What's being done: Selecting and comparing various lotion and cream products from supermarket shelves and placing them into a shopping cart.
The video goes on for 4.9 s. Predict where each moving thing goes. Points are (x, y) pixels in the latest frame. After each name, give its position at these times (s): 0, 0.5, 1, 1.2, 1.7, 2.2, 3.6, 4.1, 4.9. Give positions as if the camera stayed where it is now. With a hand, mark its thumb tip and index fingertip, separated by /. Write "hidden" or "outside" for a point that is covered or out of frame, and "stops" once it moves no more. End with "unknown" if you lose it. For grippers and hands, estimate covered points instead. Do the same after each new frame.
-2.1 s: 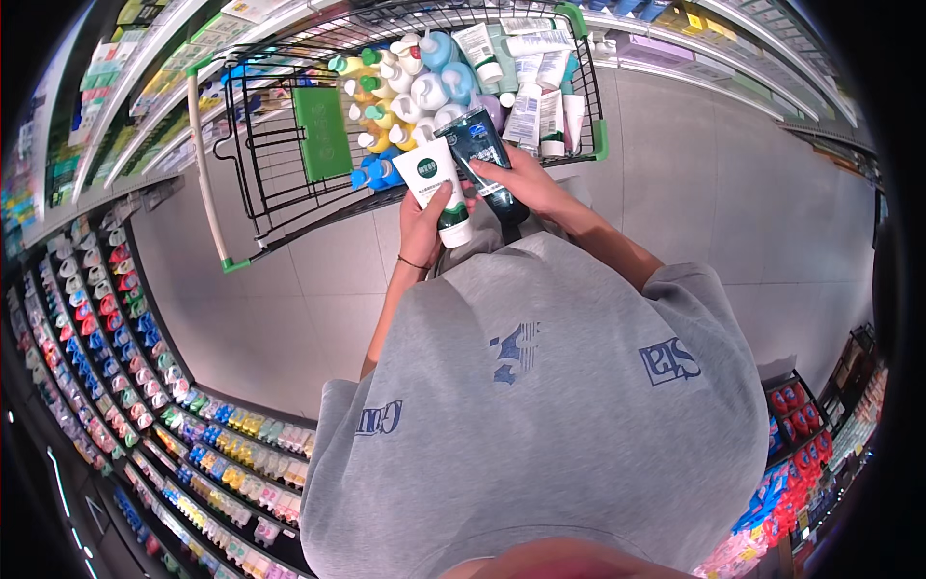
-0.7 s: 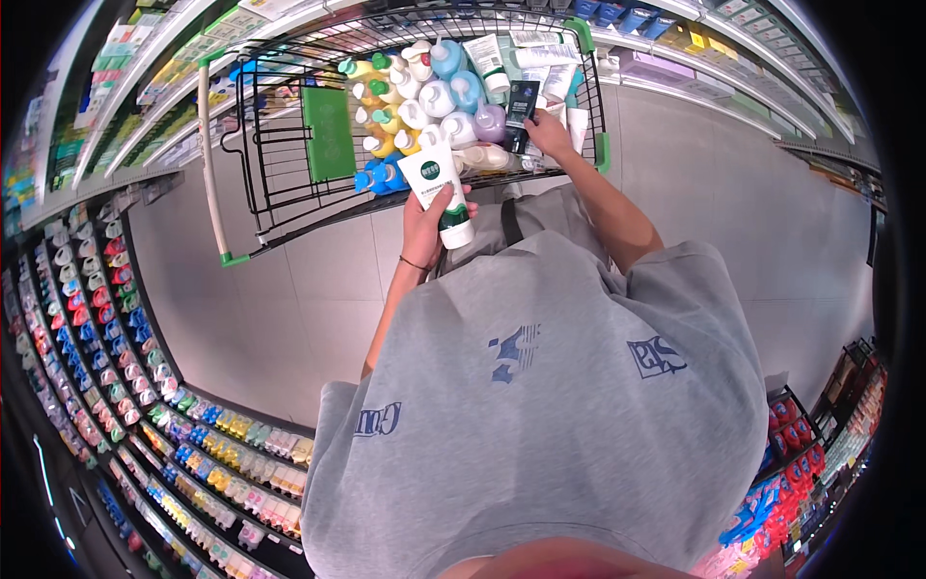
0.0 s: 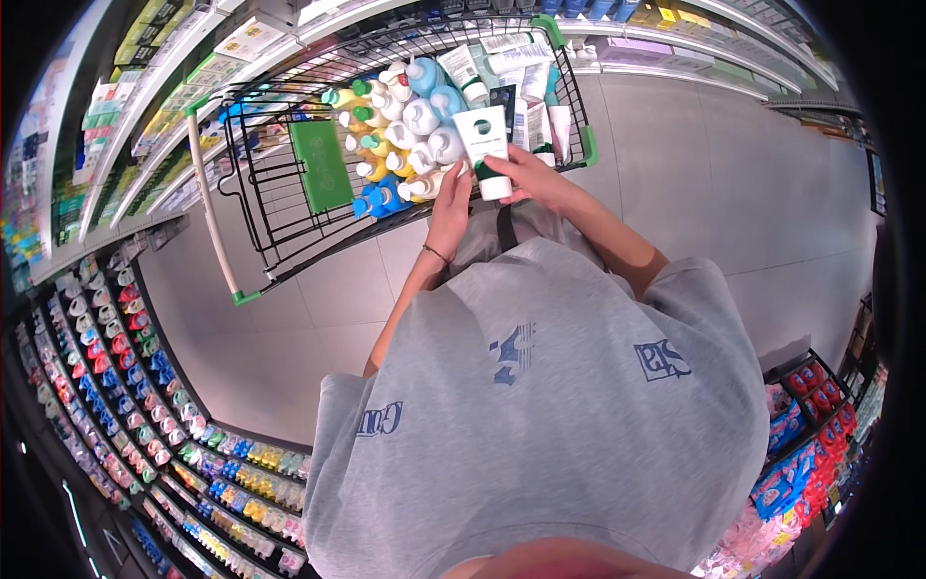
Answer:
white tube with green logo: (486, 148) (526, 84) (524, 76) stops
dark teal tube: hidden hidden hidden outside outside outside (323, 170) (319, 171) (375, 150)
maroon tube: hidden hidden hidden outside outside hidden outside outside (460, 187)
left hand: (470, 179)/(465, 165) (443, 210)/(440, 195) (446, 213)/(446, 203) (453, 207)/(456, 199) (429, 208)/(439, 201) (379, 204)/(389, 195) (324, 182)/(338, 180) (322, 181)/(338, 178) (381, 165)/(398, 162)
right hand: (488, 160)/(484, 156) (511, 78)/(509, 92) (504, 84)/(520, 91) (506, 88)/(506, 110) outside outside outside outside (442, 120)/(442, 103)

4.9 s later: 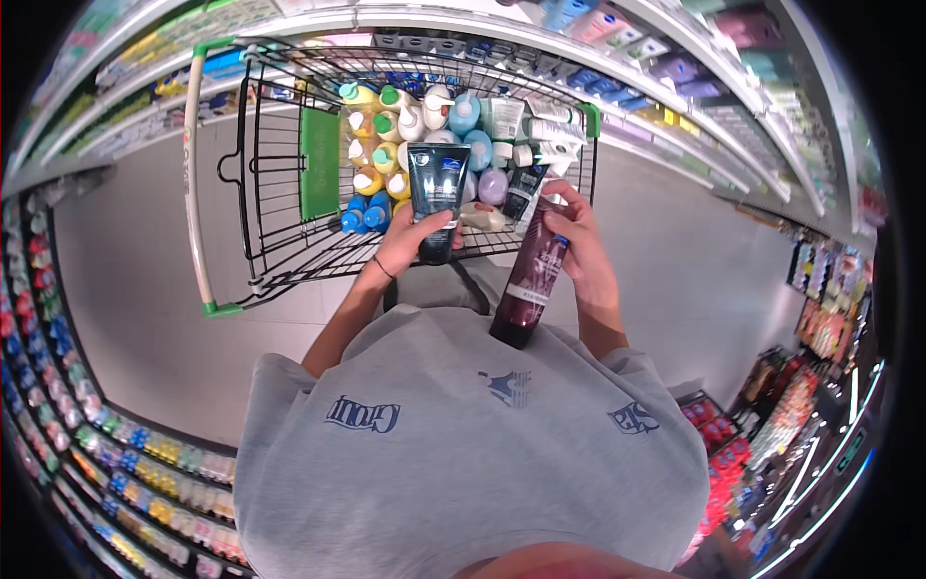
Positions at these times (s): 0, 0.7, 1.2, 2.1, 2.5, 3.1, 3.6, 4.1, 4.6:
dark teal tube: (437, 194) (474, 224) (452, 217) stops
maroon tube: (534, 271) (535, 260) (512, 232) stops
left hand: (446, 215)/(455, 213) (487, 246)/(490, 237) (465, 242)/(472, 237) stops
right hand: (546, 214)/(544, 193) (536, 287)/(514, 272) (498, 258)/(492, 242) (493, 250)/(489, 237) stops

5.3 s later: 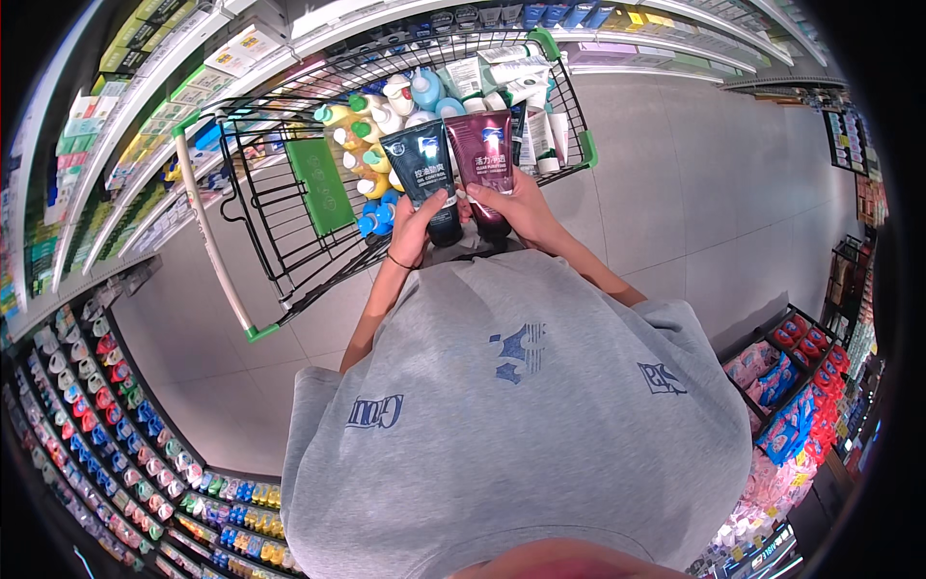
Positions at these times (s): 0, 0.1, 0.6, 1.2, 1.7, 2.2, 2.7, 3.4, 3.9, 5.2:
dark teal tube: (424, 175) (424, 175) (422, 174) (420, 174) (420, 177) (420, 176) (420, 176) (413, 178) (403, 180) (441, 181)
maroon tube: (483, 165) (483, 165) (483, 164) (481, 164) (479, 166) (480, 165) (479, 165) (475, 168) (465, 172) (558, 116)
left hand: (443, 192)/(456, 189) (443, 192)/(456, 189) (441, 191)/(454, 188) (440, 192)/(453, 187) (441, 193)/(452, 189) (439, 193)/(450, 189) (438, 193)/(451, 190) (433, 196)/(446, 192) (422, 199)/(437, 196) (454, 200)/(462, 198)
right hand: (473, 191)/(467, 181) (473, 191)/(468, 181) (472, 190)/(468, 178) (470, 189)/(468, 179) (470, 192)/(466, 182) (468, 190)/(466, 183) (468, 190)/(466, 180) (462, 194)/(459, 183) (449, 198)/(446, 187) (546, 124)/(558, 125)

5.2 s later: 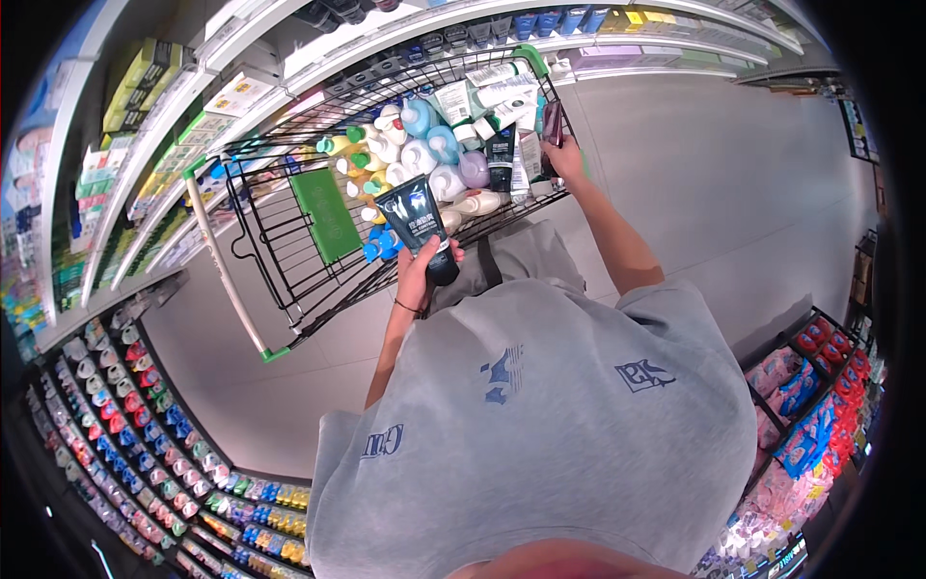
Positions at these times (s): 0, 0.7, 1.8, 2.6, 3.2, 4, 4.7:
dark teal tube: (418, 223) (462, 209) (505, 186) (507, 114) (482, 95) (458, 78) (458, 78)
maroon tube: (553, 132) (522, 131) (526, 160) stops
left hand: (435, 237)/(446, 233) (475, 225)/(480, 223) (512, 207)/(500, 195) (481, 241)/(483, 235) (467, 331)/(465, 328) (459, 255)/(460, 259) (466, 326)/(467, 324)
right hand: (539, 143)/(553, 141) (523, 149)/(531, 133) (517, 203)/(514, 216) (507, 119)/(505, 126) (486, 110)/(479, 113) (595, 114)/(590, 116) outside

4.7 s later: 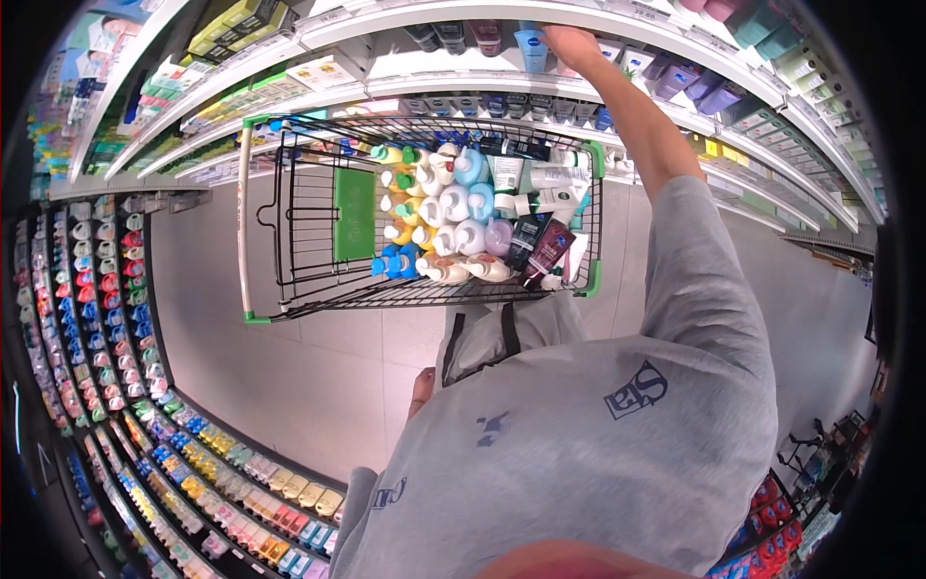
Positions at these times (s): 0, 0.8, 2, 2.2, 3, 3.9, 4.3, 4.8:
light blue Nivea tube: (532, 48) (476, 218) (434, 288) (434, 285) (441, 283) (436, 285) (430, 277) (420, 280)
pink Nivea tube: (571, 53) (571, 53) (573, 58) (550, 54) (536, 319) (477, 306) (475, 299) (465, 296)
left hand: (435, 368)/(436, 366) (502, 254)/(500, 236) (456, 307)/(459, 310) (457, 305)/(460, 309) (462, 297)/(462, 292) (439, 289)/(449, 291) (432, 280)/(445, 283) (413, 274)/(428, 266)
right hand: (543, 38)/(543, 24) (492, 172)/(490, 170) (575, 51)/(580, 44) (575, 61)/(578, 54) (537, 287)/(523, 275) (475, 304)/(468, 299) (473, 294)/(466, 285) (473, 281)/(456, 281)

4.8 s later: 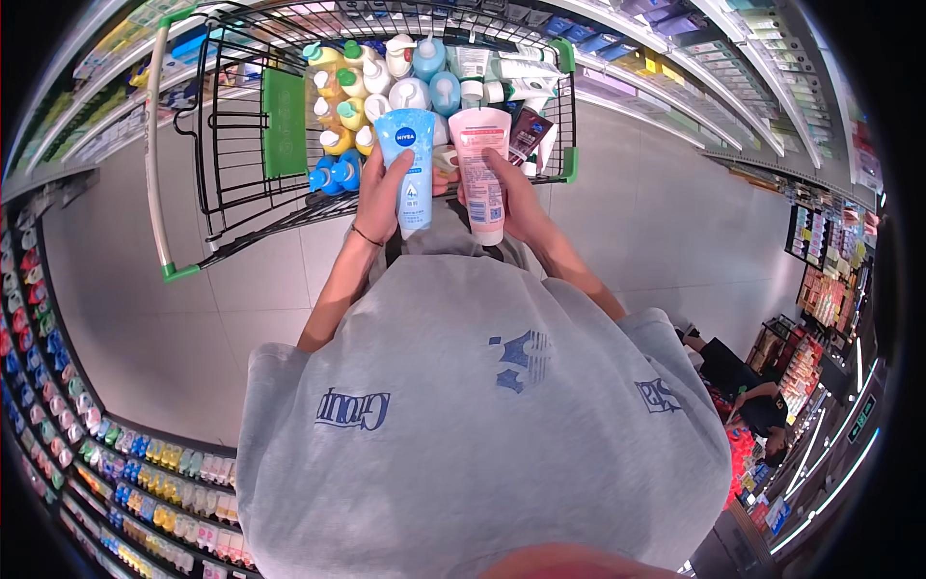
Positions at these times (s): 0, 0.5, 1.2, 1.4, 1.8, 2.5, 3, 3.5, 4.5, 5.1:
pink Nivea tube: (482, 171) (502, 179) (488, 174) (485, 173) (490, 173) (498, 178) (493, 177) stops
left hand: (408, 153)/(420, 146) (421, 135)/(440, 135) (406, 130)/(428, 133) (404, 129)/(423, 131) (393, 128)/(429, 137) (411, 131)/(434, 141) (411, 130)/(434, 139) (409, 132)/(429, 140) (407, 130)/(429, 141) (415, 134)/(428, 143)
right hand: (487, 153)/(458, 160) (511, 140)/(481, 157) (494, 141)/(469, 151) (489, 140)/(467, 149) (472, 160)/(485, 138) (497, 141)/(473, 149) (498, 140)/(474, 151) (497, 142)/(473, 153) (498, 140)/(473, 156) (483, 144)/(467, 157)

